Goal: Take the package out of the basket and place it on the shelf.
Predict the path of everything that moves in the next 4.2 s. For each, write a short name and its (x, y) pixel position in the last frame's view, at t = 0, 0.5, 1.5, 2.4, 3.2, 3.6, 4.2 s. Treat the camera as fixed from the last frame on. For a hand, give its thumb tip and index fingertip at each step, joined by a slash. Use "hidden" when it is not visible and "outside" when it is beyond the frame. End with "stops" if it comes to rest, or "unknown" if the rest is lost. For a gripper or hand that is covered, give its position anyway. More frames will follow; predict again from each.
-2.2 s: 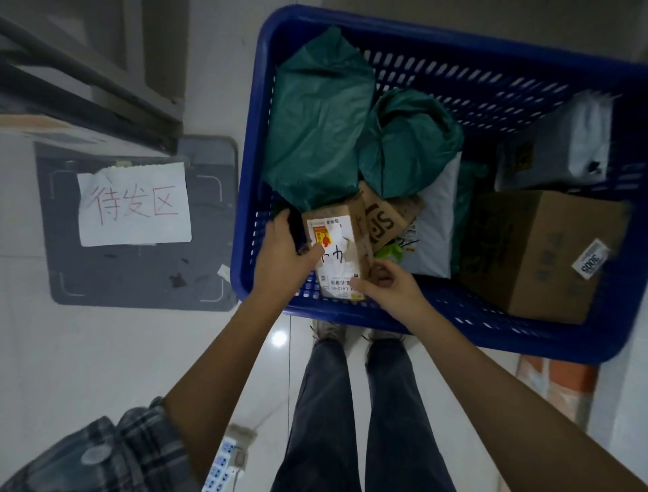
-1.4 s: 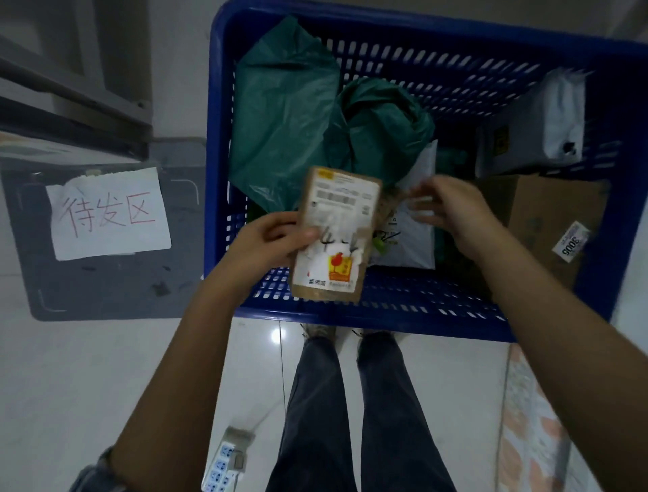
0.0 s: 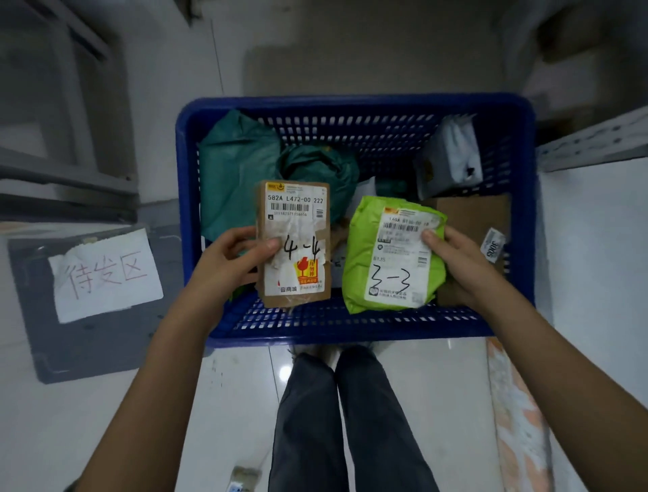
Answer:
small cardboard box marked 4-4: (294, 243) (554, 283) hidden hidden hidden hidden hidden
lime green mailer marked 3-3: (393, 255) outside hidden hidden hidden hidden hidden
left hand: (276, 242)/(269, 227) (568, 267)/(455, 209) unknown
right hand: (419, 233)/(412, 229) outside unknown

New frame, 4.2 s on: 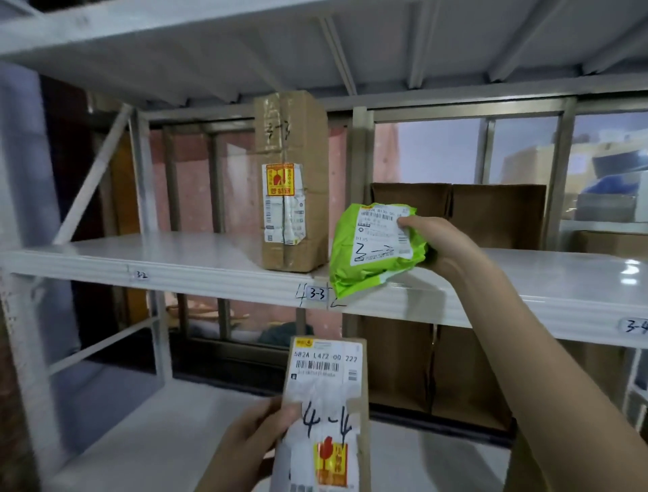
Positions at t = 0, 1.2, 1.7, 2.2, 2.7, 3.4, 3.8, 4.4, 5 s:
small cardboard box marked 4-4: hidden (337, 312) (416, 315) (595, 402) outside outside outside outside outside

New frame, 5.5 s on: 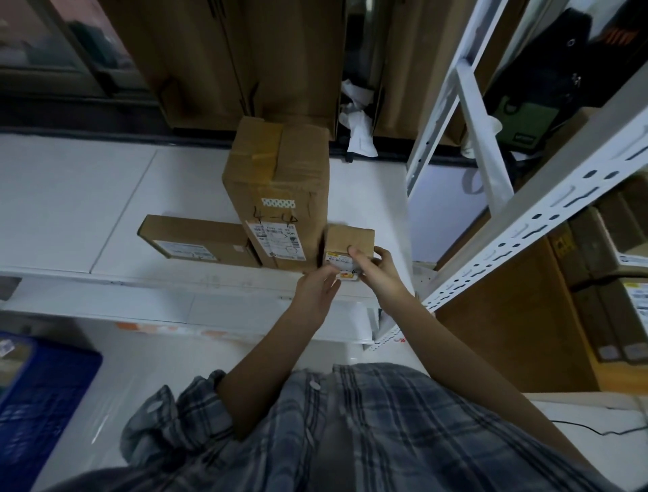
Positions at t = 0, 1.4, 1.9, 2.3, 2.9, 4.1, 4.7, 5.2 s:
small cardboard box marked 4-4: (347, 252) (363, 245) (363, 245) hidden hidden hidden hidden hidden
left hand: (341, 271)/(342, 263) (192, 386)/(155, 371) (20, 468)/(45, 462) outside outside outside outside outside
right hand: (345, 247)/(366, 248) (201, 402)/(190, 354) (49, 446)/(84, 408) outside outside outside outside outside

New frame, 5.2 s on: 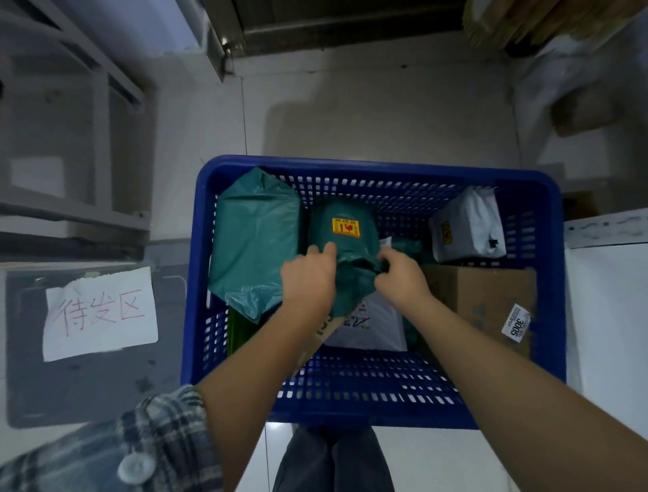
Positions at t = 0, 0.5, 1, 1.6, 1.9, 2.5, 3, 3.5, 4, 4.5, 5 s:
dark green mailer marked 3-2: (344, 252) (373, 264) (402, 306) (404, 353) (397, 347) hidden hidden hidden hidden hidden hidden
left hand: (318, 273)/(323, 248) (386, 350)/(390, 328) (362, 318)/(344, 294) (388, 368)/(378, 319) (384, 331)/(374, 328) unknown
right hand: (381, 272)/(375, 269) (350, 298)/(402, 266) (408, 325)/(406, 309) (397, 359)/(393, 340) (456, 342)/(446, 324) unknown

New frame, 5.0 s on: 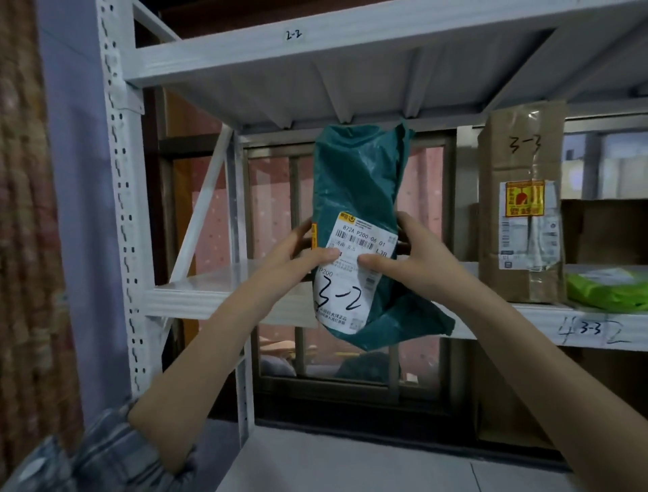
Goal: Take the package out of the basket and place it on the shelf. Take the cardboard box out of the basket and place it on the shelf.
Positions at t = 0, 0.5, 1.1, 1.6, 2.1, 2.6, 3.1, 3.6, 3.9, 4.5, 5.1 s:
dark green mailer marked 3-2: (362, 238) (361, 218) (357, 234) (354, 232) (344, 228) (337, 225) (346, 245) hidden hidden hidden hidden
left hand: (337, 249)/(325, 217) (343, 233)/(332, 204) (341, 247)/(337, 236) (343, 245)/(340, 233) (343, 247)/(337, 242) (325, 262)/(302, 239) (217, 358)/(206, 336) outside outside unknown
right hand: (357, 256)/(371, 215) (353, 233)/(368, 198) (353, 250)/(367, 228) (351, 250)/(367, 228) (347, 253)/(369, 227) (336, 250)/(346, 216) (217, 370)/(213, 334) outside outside outside outside

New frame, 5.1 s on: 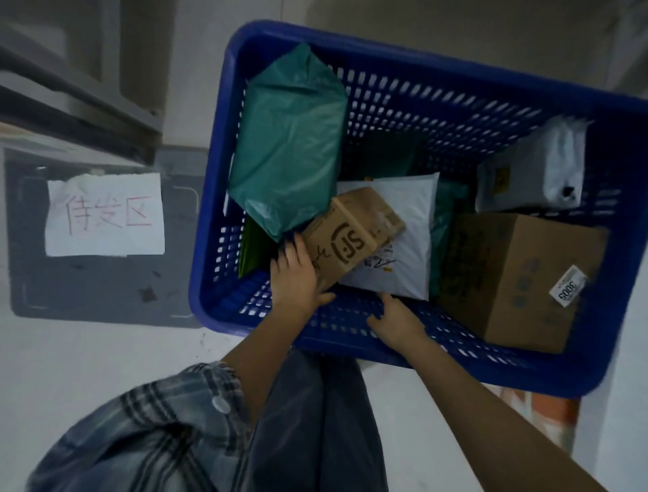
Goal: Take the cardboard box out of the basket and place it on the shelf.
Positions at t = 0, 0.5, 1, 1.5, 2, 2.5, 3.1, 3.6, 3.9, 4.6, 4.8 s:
SF cardboard box marked 2-2: (344, 238) (355, 255) (343, 260) (350, 244) (387, 228) (402, 234) hidden hidden hidden hidden hidden
left hand: (335, 295)/(294, 230) (324, 278)/(307, 227) (364, 307)/(339, 247) (367, 282)/(340, 233) (395, 278)/(349, 191) (346, 220)/(336, 188) unknown
right hand: (366, 314)/(377, 288) (400, 296)/(417, 275) (382, 290)/(383, 289) (378, 275)/(372, 275) (433, 233)/(420, 234) (447, 253)/(432, 235) unknown

